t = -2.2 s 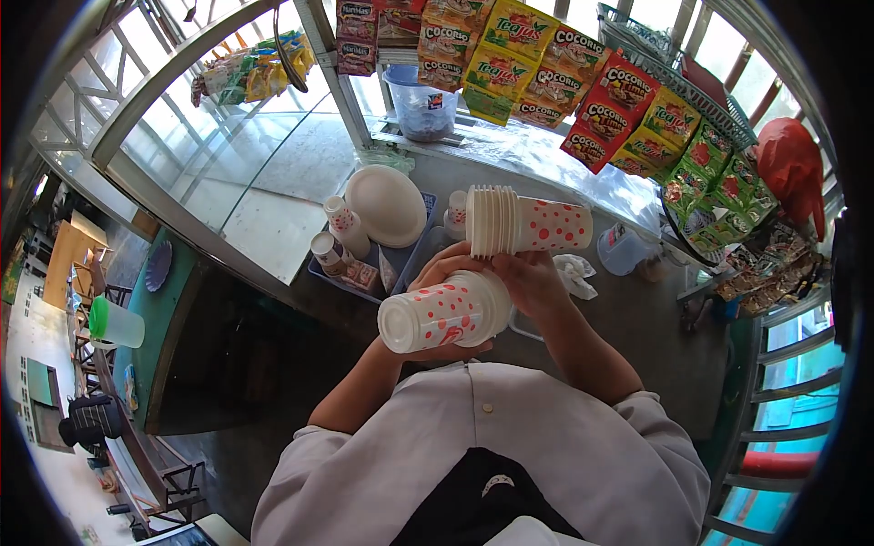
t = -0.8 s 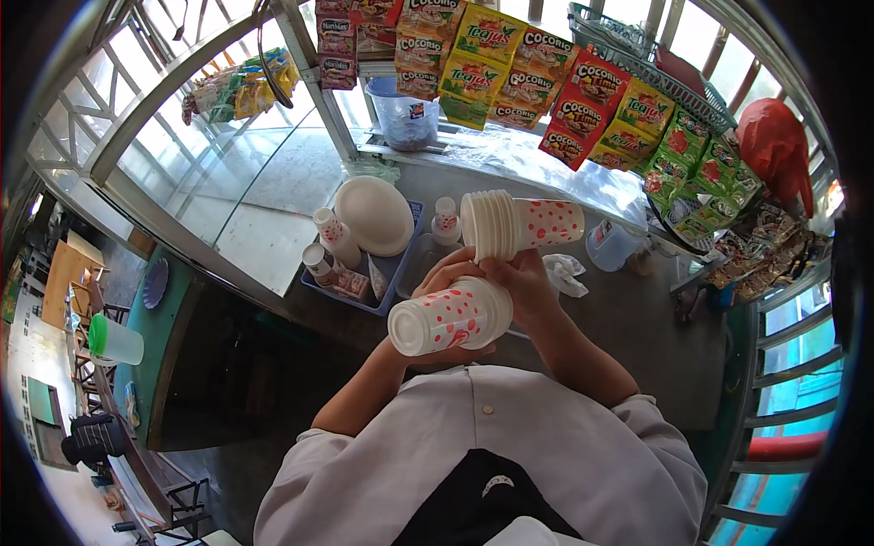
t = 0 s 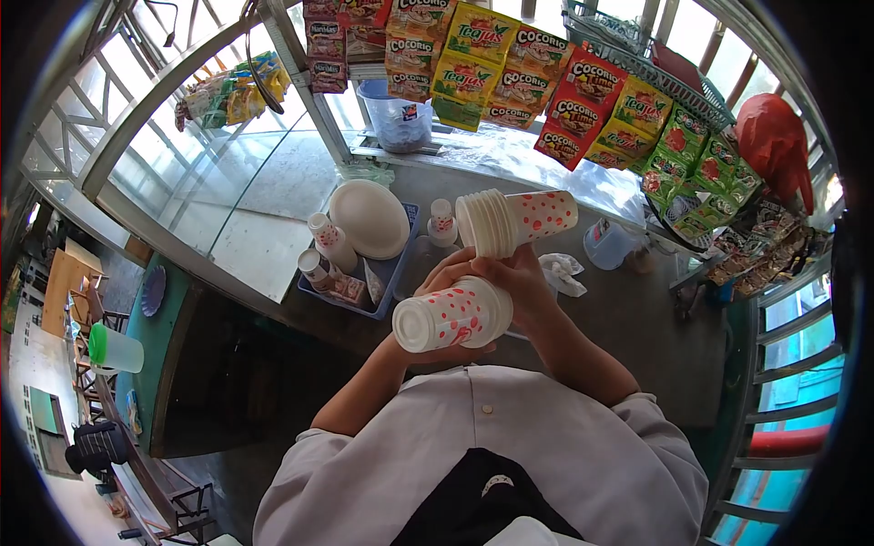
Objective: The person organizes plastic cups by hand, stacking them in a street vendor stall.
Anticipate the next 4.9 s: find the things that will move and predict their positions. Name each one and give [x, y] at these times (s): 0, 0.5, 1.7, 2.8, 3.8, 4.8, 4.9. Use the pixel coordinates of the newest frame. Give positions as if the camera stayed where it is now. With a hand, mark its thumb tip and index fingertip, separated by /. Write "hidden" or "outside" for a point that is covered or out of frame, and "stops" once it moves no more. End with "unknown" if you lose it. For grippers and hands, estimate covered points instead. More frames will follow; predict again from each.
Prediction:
stack of red-dotted plastic cups: [516, 218] [500, 220] [465, 221] [465, 221] [465, 221] [470, 229] [474, 228]
stack of red-dotted plastic cups: [452, 315] [369, 281] [352, 274] [366, 272] [379, 282] [358, 292] [353, 292]
left hand: [494, 348]/[483, 267] [416, 306]/[397, 255] [389, 269]/[380, 252] [405, 277]/[395, 263] [417, 297]/[404, 276] [396, 302]/[381, 283] [389, 303]/[375, 284]
right hand: [478, 261]/[482, 228] [483, 247]/[504, 216] [457, 277]/[470, 242] [434, 243]/[442, 203] [451, 261]/[444, 234] [469, 225]/[469, 210] [471, 222]/[472, 208]

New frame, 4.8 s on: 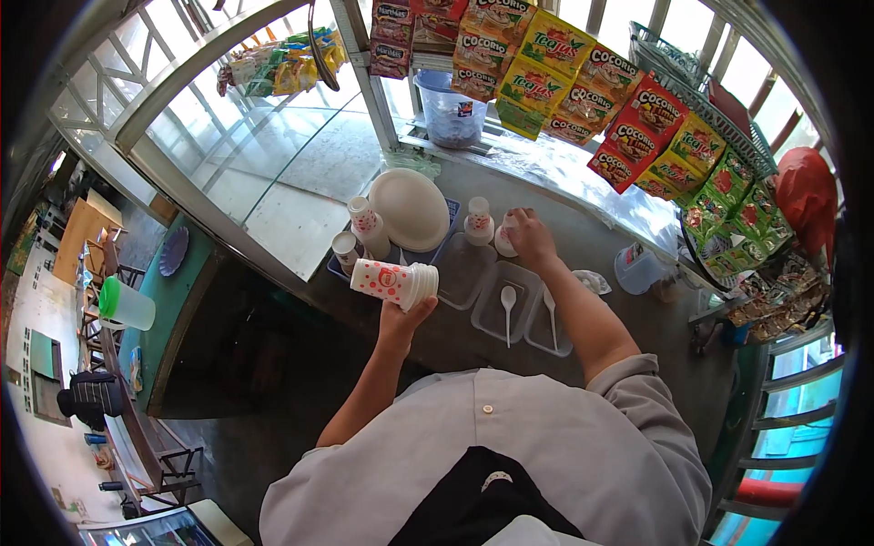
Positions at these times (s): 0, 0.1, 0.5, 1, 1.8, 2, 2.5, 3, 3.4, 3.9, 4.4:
stack of red-dotted plastic cups: [395, 283] [389, 283] [391, 281] [424, 281] [424, 280] [425, 280] [405, 284] [327, 284] [279, 282] [285, 285] [297, 286]
stack of red-dotted plastic cups: [365, 220] [365, 220] [365, 220] [365, 220] [365, 220] [365, 220] [365, 220] [365, 220] [365, 220] [366, 217] [406, 214]
left hand: [433, 298]/[419, 277] [426, 298]/[413, 277] [428, 293]/[413, 274] [464, 303]/[453, 274] [463, 306]/[451, 256] [469, 312]/[455, 257] [447, 328]/[444, 260] [366, 320]/[364, 265] [312, 313]/[302, 257] [304, 318]/[304, 265] [313, 307]/[317, 266]
right hand: [510, 230]/[512, 216] [512, 228]/[515, 214] [506, 230]/[512, 214] [465, 298]/[450, 272] [472, 300]/[466, 255] [471, 303]/[468, 254] [443, 310]/[448, 257] [350, 308]/[361, 260] [320, 284]/[322, 252] [361, 216]/[371, 191] [413, 204]/[426, 203]

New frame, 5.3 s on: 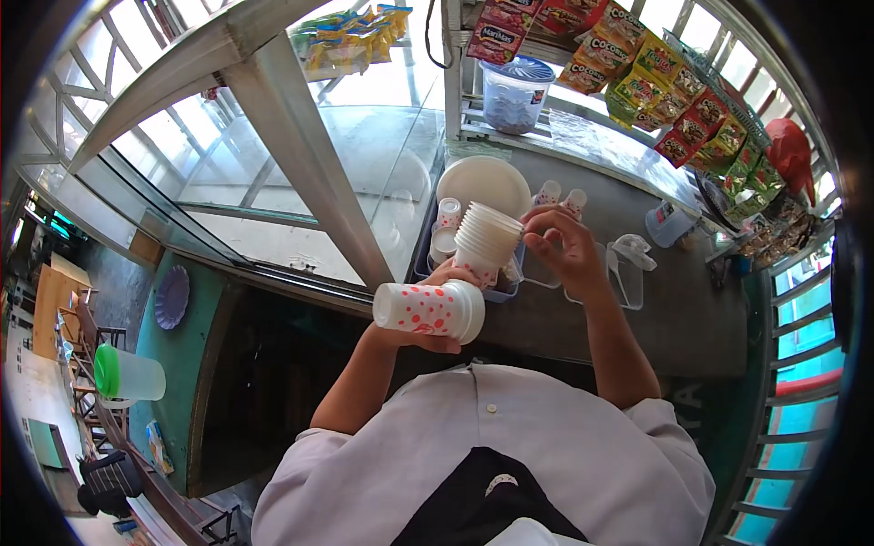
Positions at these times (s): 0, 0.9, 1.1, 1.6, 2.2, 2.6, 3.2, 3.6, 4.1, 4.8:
stack of red-dotted plastic cups: [427, 310] [430, 317] [476, 289] [566, 274] [661, 276] [633, 216] [627, 220] stops
stack of red-dotted plastic cups: [483, 243] [469, 256] [473, 235] [534, 221] [624, 245] [595, 252] [603, 262] [651, 281] [639, 298] [634, 297]
single red-dotted plastic cup: hidden [562, 215] [560, 246] [560, 286] hidden hidden hidden hidden hidden hidden
left hand: [461, 358]/[478, 286] [462, 358]/[467, 295] [499, 317]/[491, 268] [551, 296]/[538, 245] [638, 306]/[627, 262] [606, 280]/[586, 245] [622, 279]/[602, 263] [662, 308]/[647, 290] [663, 310]/[638, 280] [652, 306]/[631, 286]
right hand: [528, 236]/[528, 229] [587, 198]/[578, 181] [594, 237]/[562, 226] [583, 264]/[579, 260] [650, 274]/[639, 266] [617, 218]/[613, 212] [623, 230]/[629, 201] [682, 295]/[663, 251] [672, 311]/[654, 269] [672, 308]/[654, 272]

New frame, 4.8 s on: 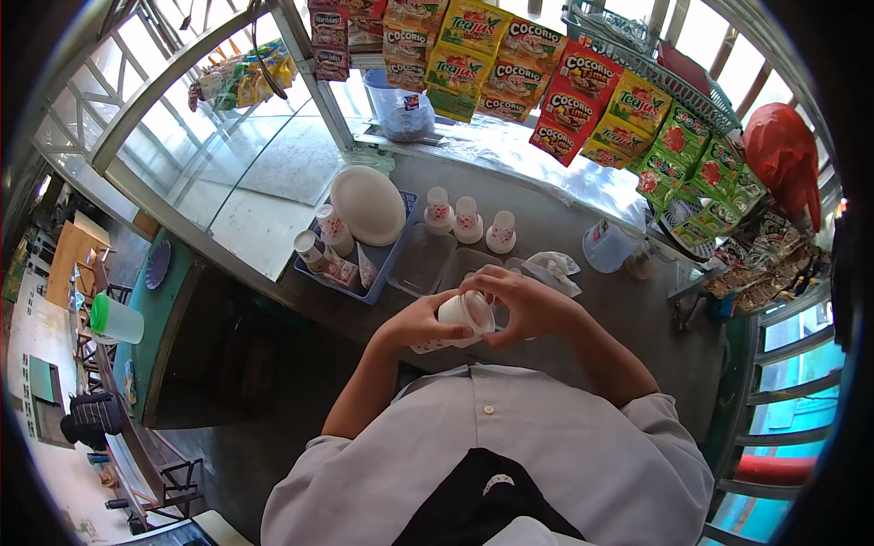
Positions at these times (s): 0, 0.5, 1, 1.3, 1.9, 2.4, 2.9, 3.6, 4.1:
stack of red-dotted plastic cups: [452, 319] [399, 331] [386, 304] [412, 289] [452, 304] [435, 318] [441, 339] [450, 341] [399, 310]
single red-dotted plastic cup: [474, 313] [508, 205] [497, 229] hidden hidden hidden hidden hidden hidden
single red-dotted plastic cup: hidden hidden hidden hidden hidden [471, 281] [477, 304] [505, 259] [495, 225]
left hand: [468, 335]/[469, 307] [413, 330]/[413, 311] [388, 296]/[388, 278] [425, 283]/[419, 264] [472, 319]/[469, 290] [457, 313]/[456, 282] [469, 318]/[477, 305] [460, 297]/[472, 298] [361, 277]/[400, 274]
right hand: [491, 343]/[465, 294] [508, 227]/[529, 212] [501, 252]/[516, 232] [472, 251]/[471, 212] [489, 329]/[465, 275] [504, 295]/[483, 240] [505, 319]/[480, 276] [516, 236]/[506, 237] [507, 214]/[506, 220]

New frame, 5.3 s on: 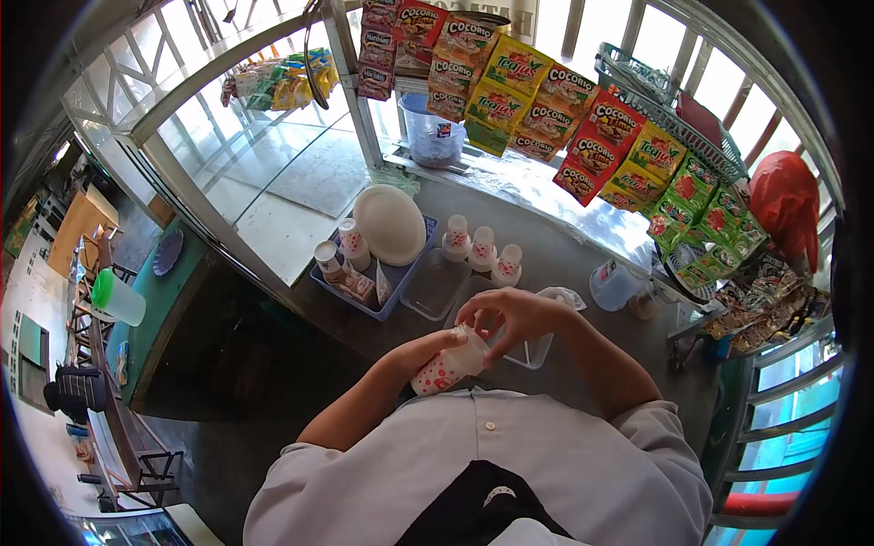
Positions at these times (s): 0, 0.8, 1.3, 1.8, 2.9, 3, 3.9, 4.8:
stack of red-dotted plastic cups: [447, 364] [409, 357] [381, 352] [339, 308] [203, 229] [208, 230] [377, 244] [344, 257]
single red-dotted plastic cup: hidden [531, 226] [517, 257] [546, 235] hidden hidden hidden hidden
left hand: [460, 333]/[476, 345] [402, 330]/[433, 328] [372, 328]/[406, 323] [333, 280]/[374, 283] [254, 304]/[198, 237] [257, 306]/[201, 240] [285, 262]/[285, 230] [290, 274]/[298, 253]
right hand: [488, 365]/[461, 324] [524, 245]/[527, 227] [505, 270]/[524, 254] [548, 233]/[545, 234] [495, 266]/[529, 250] [497, 263]/[527, 247] [402, 245]/[411, 231] [379, 241]/[379, 234]

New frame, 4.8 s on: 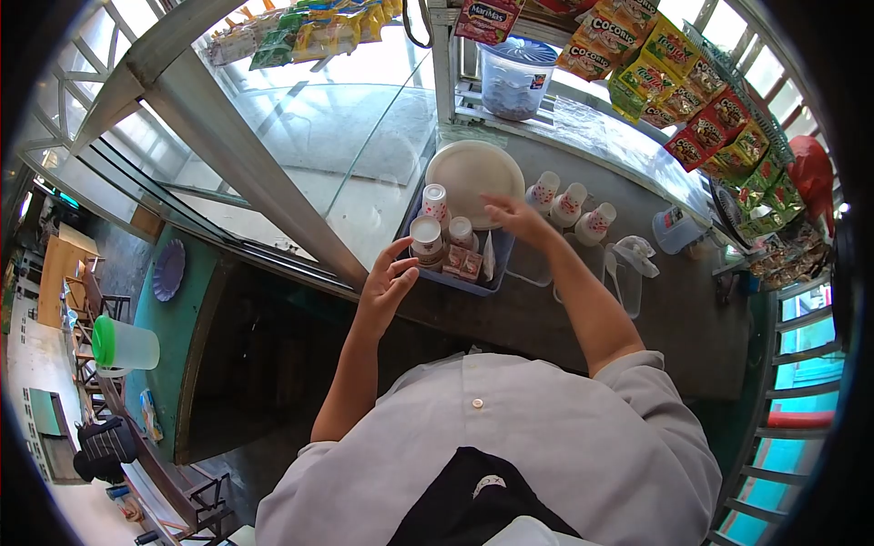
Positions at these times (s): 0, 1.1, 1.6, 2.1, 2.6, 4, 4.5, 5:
stack of red-dotted plastic cups: [463, 233] [463, 233] [477, 217] [482, 210] [479, 228] [618, 232] stops
stack of red-dotted plastic cups: [434, 206] [434, 206] [434, 206] [434, 206] [434, 206] [434, 206] [434, 206] [468, 188]
left hand: [416, 270]/[411, 239] [409, 278]/[411, 253] [381, 295]/[382, 270] [463, 269]/[424, 195] [470, 274]/[440, 195] [443, 263]/[432, 224] [414, 274]/[405, 241] [396, 299]/[387, 266]
right hand: [489, 208]/[480, 200] [532, 194]/[532, 178] [495, 216]/[488, 198] [519, 224]/[513, 185] [519, 247]/[511, 201] [617, 224]/[629, 204] [480, 205]/[475, 188] [476, 175]/[479, 160]

